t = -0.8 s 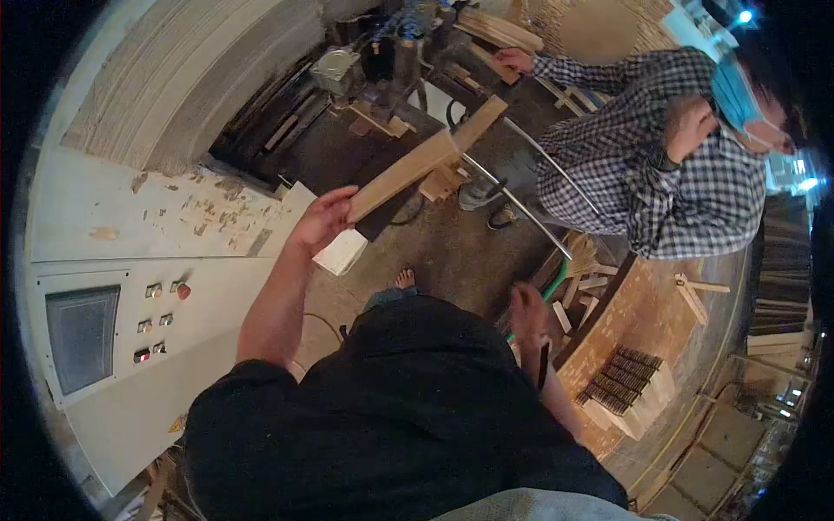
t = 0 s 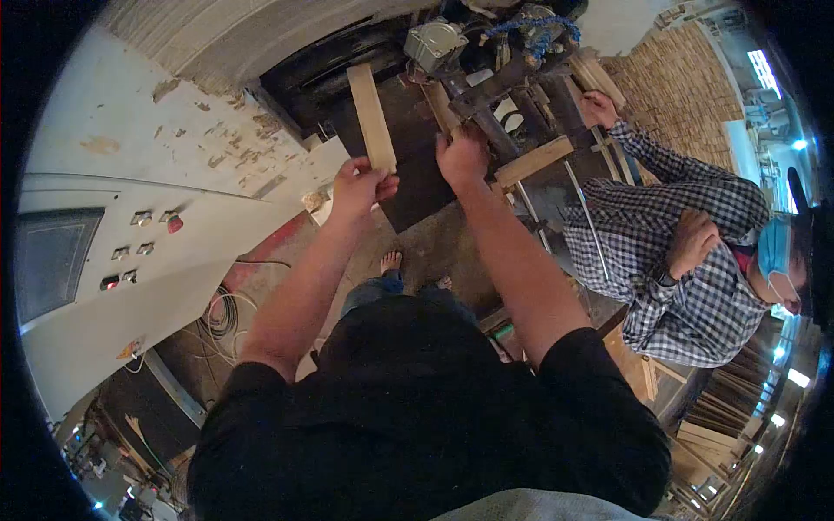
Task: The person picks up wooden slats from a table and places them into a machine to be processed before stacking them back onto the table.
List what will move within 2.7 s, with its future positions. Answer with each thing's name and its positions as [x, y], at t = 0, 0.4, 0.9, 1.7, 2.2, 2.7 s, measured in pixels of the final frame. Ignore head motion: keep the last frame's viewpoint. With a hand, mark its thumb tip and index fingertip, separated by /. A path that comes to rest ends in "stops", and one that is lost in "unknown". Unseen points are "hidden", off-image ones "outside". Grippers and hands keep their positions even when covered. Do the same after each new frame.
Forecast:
light wooden slat: [371, 120] [414, 106] [452, 109] [448, 103] [445, 103] [448, 109]
light wooden slat: [444, 115] [449, 251] [516, 272] [507, 276] [501, 283] hidden
left hand: [382, 169]/[374, 160] [436, 144]/[420, 123] [468, 131]/[457, 126] [467, 130]/[454, 128] [472, 134]/[445, 121] [457, 191]/[461, 180]
right hand: [442, 138]/[456, 127] [458, 293]/[472, 267] [515, 312]/[525, 296] [511, 310]/[518, 297] [508, 311]/[516, 298] [510, 352]/[509, 354]

